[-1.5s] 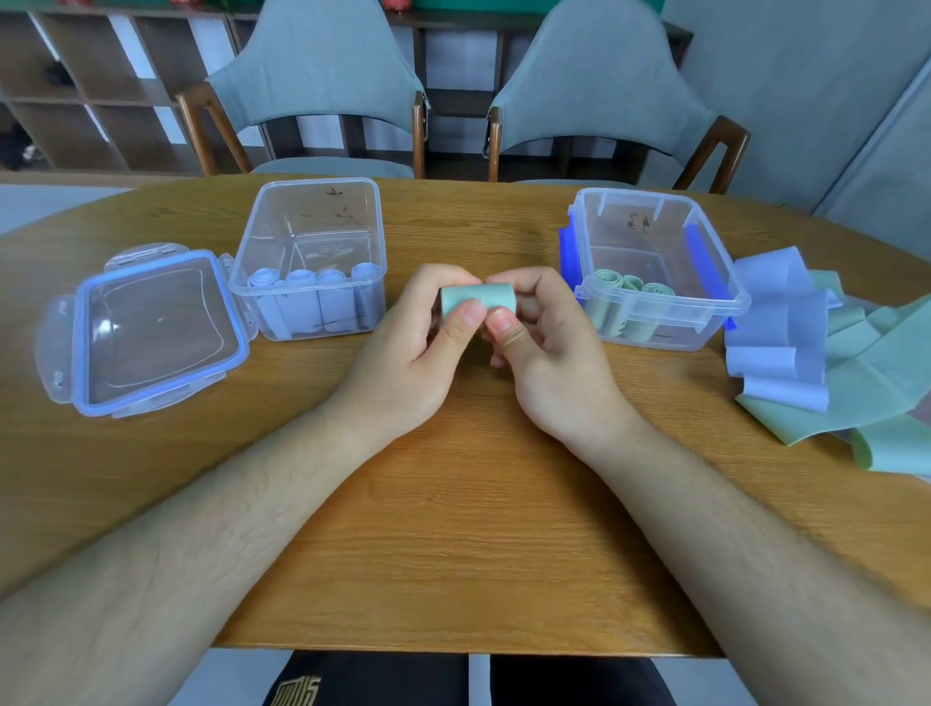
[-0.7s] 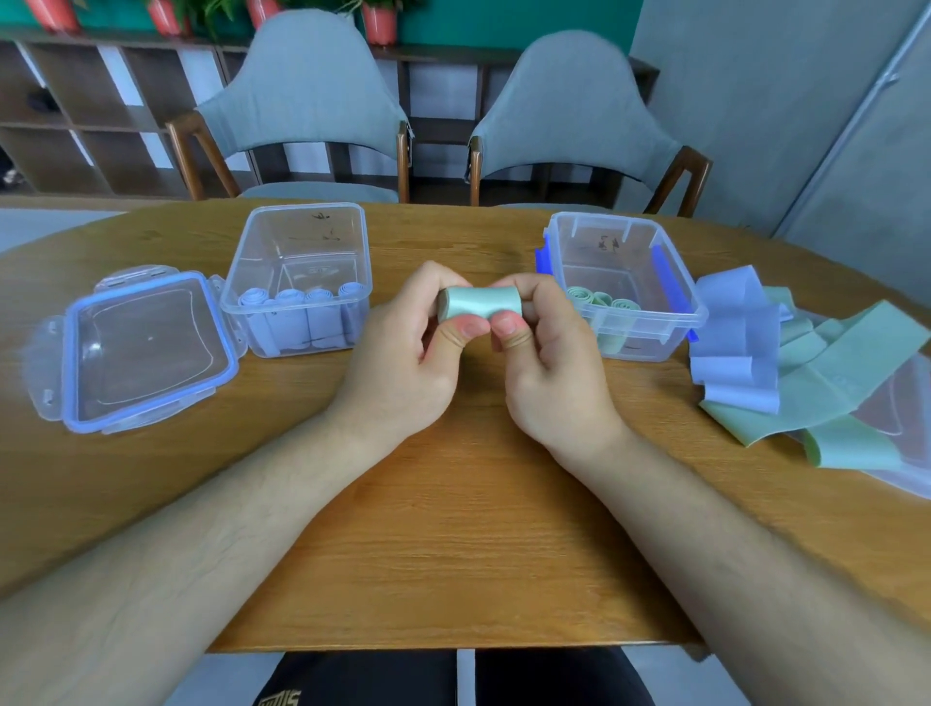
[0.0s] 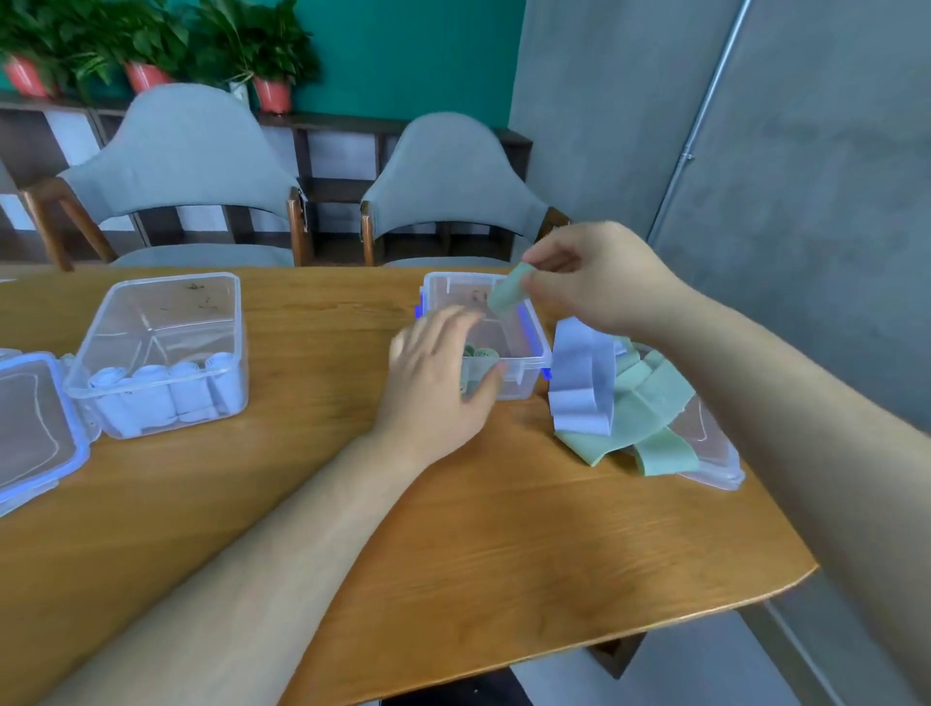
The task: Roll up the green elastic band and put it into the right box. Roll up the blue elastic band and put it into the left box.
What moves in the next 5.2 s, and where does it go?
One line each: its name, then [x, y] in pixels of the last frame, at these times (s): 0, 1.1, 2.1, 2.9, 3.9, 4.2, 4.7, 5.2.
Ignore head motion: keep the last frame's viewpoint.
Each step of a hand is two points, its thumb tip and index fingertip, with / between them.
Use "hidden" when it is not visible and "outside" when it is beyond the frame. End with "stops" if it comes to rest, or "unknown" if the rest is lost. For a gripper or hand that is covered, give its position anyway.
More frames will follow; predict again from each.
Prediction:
rolled green elastic band: [508, 290] [501, 371] [504, 377] [510, 378] hidden hidden hidden hidden
blue elastic band: [582, 376] [582, 376] [582, 376] [582, 376] [595, 373] [656, 341] [730, 265] [359, 304]
left hand: [500, 363]/[482, 314] [498, 376]/[480, 355] [499, 374]/[485, 351] [504, 381]/[496, 353] [578, 373]/[578, 372] [659, 275]/[660, 281] outside [325, 128]/[337, 183]
right hand: [528, 276]/[525, 272] [501, 354]/[489, 353] [504, 345]/[492, 344] [503, 340]/[508, 358] [596, 370]/[592, 367] [684, 279]/[682, 283] outside/[822, 18] [388, 130]/[395, 164]

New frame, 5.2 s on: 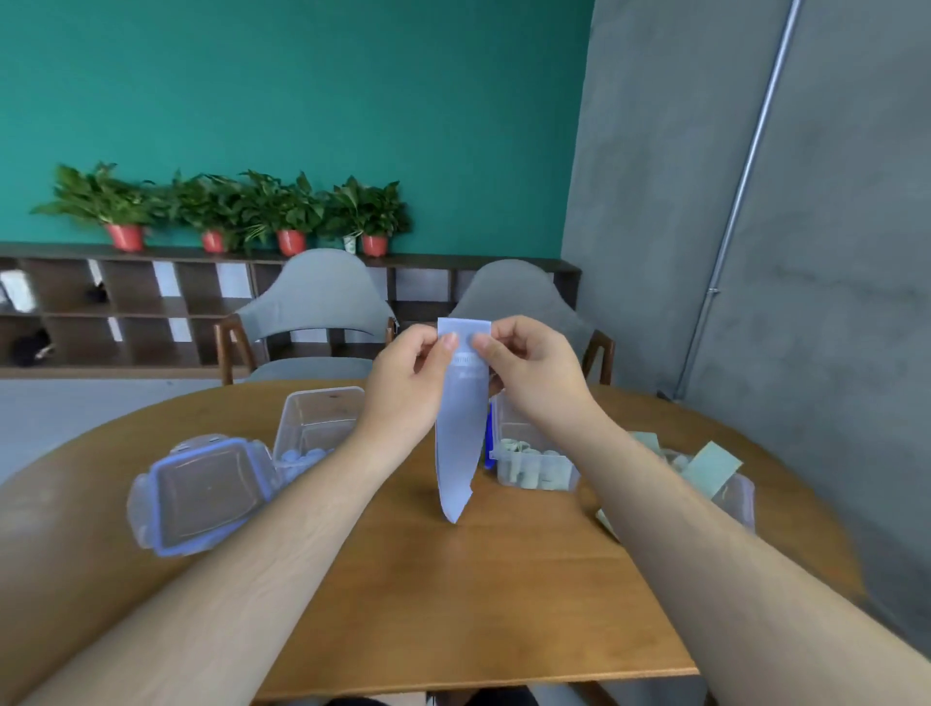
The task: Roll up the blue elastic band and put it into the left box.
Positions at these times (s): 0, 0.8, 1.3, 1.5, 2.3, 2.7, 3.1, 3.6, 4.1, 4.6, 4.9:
blue elastic band: [461, 419] [419, 525] [425, 569] [423, 569] [427, 572] [426, 563] [425, 556] [423, 543] [422, 534] stops
left hand: [449, 334]/[451, 357] [414, 429]/[414, 454] [408, 454]/[407, 455] [406, 468]/[393, 442] [411, 471]/[406, 446] [411, 471]/[410, 451] [406, 479]/[412, 480] [407, 481]/[418, 482] [412, 501]/[414, 480] [403, 514]/[411, 491] [412, 542]/[422, 519]
right hand: [479, 334]/[481, 349] [437, 431]/[441, 443] [431, 453]/[433, 456] [434, 461]/[436, 450] [442, 463]/[438, 440] [439, 468]/[434, 447] [434, 477]/[436, 479] [426, 480]/[426, 488] [435, 501]/[432, 491] [439, 516]/[431, 494] [429, 545]/[417, 516]

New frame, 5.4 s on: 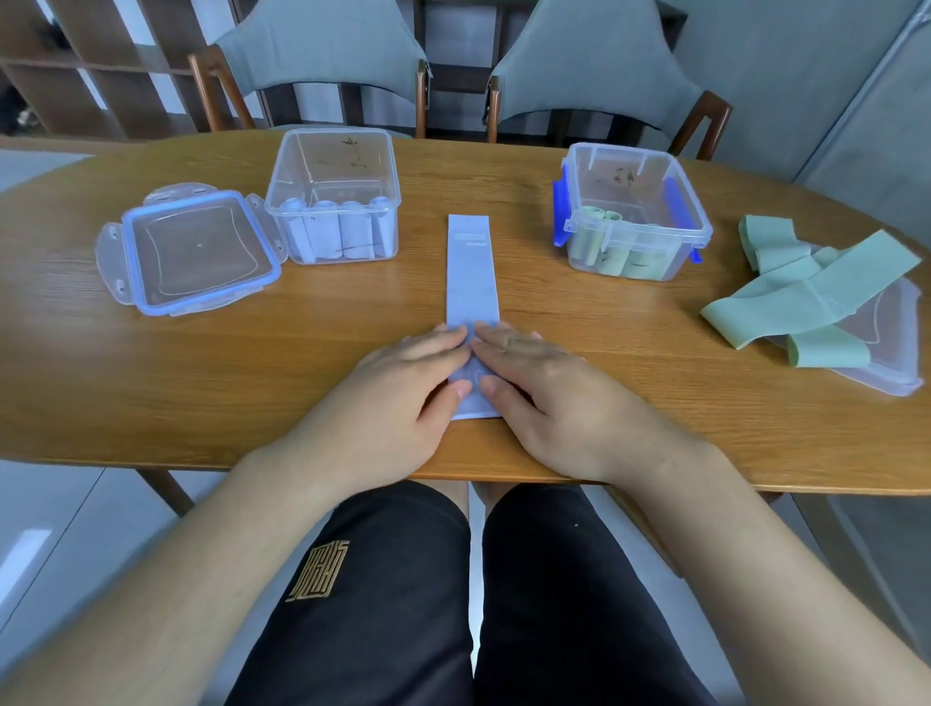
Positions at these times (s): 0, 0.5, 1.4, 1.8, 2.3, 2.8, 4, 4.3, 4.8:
blue elastic band: [473, 311] [471, 310] [472, 311] [472, 311] [471, 305] [470, 304] [468, 291] [468, 286] [467, 283]
left hand: [464, 376]/[473, 333] [465, 401]/[479, 356] [467, 394]/[471, 402] [468, 388]/[468, 401] [453, 380]/[452, 395] [457, 383]/[455, 383] [453, 358]/[461, 348] [455, 345]/[460, 341] [456, 334]/[459, 326]
right hand: [489, 377]/[474, 332] [497, 415]/[481, 360] [501, 396]/[494, 399] [508, 407]/[500, 400] [504, 386]/[487, 391] [512, 387]/[495, 381] [504, 360]/[488, 349] [509, 341]/[493, 338] [502, 334]/[485, 328]

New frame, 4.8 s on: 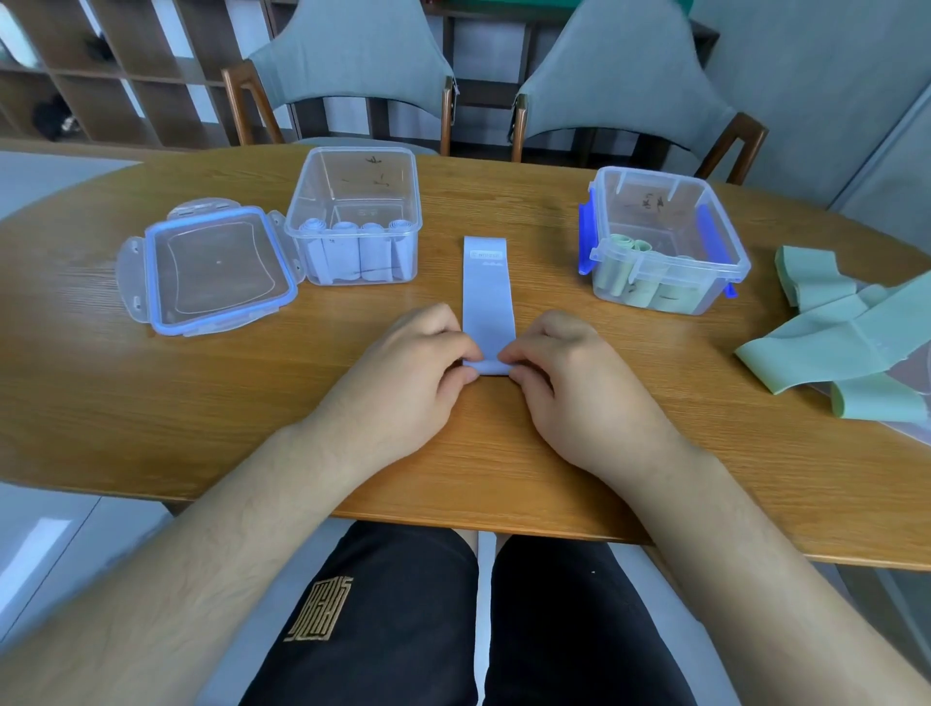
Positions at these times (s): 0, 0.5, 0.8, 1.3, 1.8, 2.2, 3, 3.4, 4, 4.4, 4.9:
blue elastic band: [487, 311] [488, 299] [487, 300] [490, 370] [490, 359] [489, 347] [488, 321] [495, 301] [488, 300] [486, 274] [486, 268]
left hand: [473, 365]/[477, 356] [474, 341]/[481, 329] [475, 343]/[477, 328] [467, 422]/[477, 412] [470, 391]/[485, 385] [473, 374]/[481, 357] [470, 320]/[481, 305] [481, 291]/[478, 296] [486, 300]/[483, 280] [488, 280]/[487, 258] [495, 274]/[487, 254]
right hand: [522, 366]/[504, 359] [514, 342]/[500, 329] [513, 345]/[508, 331] [524, 422]/[507, 408] [523, 404]/[502, 393] [519, 383]/[501, 367] [510, 333]/[497, 320] [510, 310]/[501, 294] [511, 285]/[502, 297] [502, 280]/[490, 264] [503, 277]/[489, 268]

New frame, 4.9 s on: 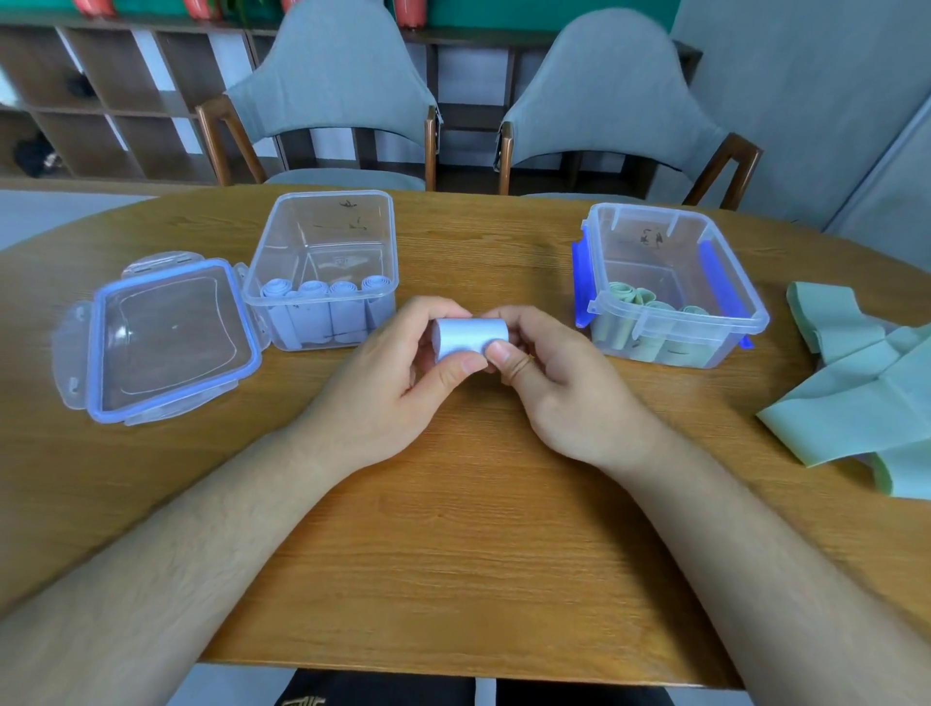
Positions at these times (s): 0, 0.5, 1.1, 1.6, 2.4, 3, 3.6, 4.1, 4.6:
blue elastic band: [470, 336] [459, 326] [466, 327] [468, 331] [466, 325] [409, 263] [364, 266] stops
left hand: [480, 348]/[471, 320] [460, 328]/[442, 334] [466, 339]/[461, 327] [464, 338]/[463, 333] [395, 314]/[369, 269] [372, 307]/[366, 297] [365, 300]/[372, 289] [369, 302]/[369, 283] [372, 302]/[369, 277]
right hand: [491, 345]/[474, 333] [483, 341]/[468, 325] [491, 339]/[475, 323] [492, 327]/[483, 332] [491, 328]/[477, 302] [440, 270]/[434, 240] [368, 263]/[357, 251] unknown

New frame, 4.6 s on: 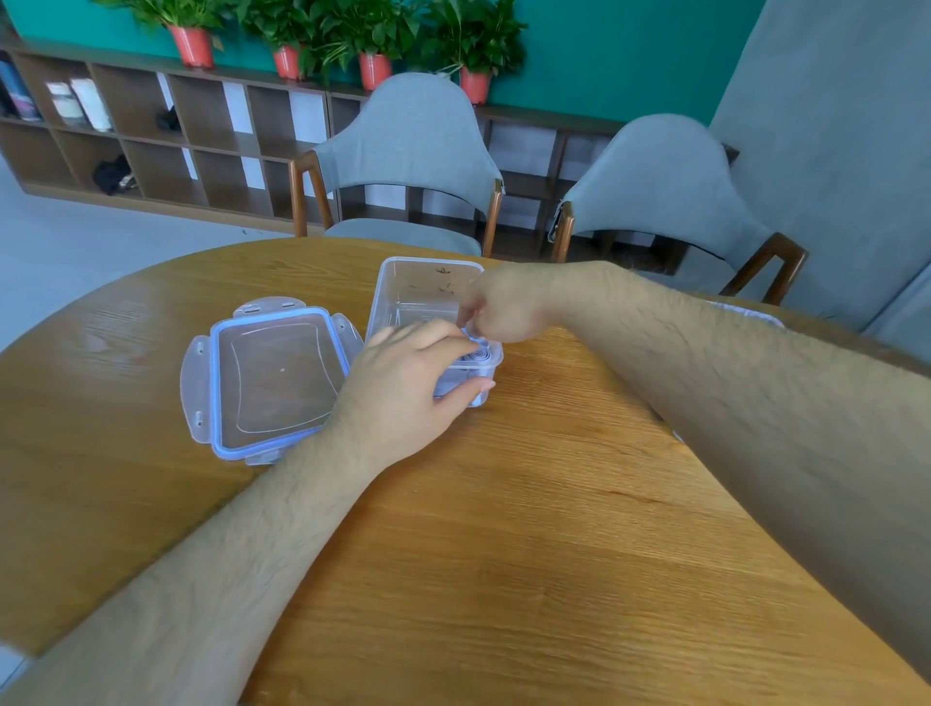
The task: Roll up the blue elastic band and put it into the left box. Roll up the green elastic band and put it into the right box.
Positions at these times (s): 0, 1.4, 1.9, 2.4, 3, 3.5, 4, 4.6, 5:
blue elastic band: [474, 338] [482, 347] [481, 345] [480, 343] [505, 350] [534, 358] [534, 358] [534, 358] hidden
left hand: [486, 374]/[476, 348] [477, 374]/[469, 353] [480, 372]/[475, 352] [488, 372]/[475, 344] [543, 352]/[539, 360] outside outside outside outside
right hand: [485, 338]/[475, 342] [464, 316]/[454, 317] unknown

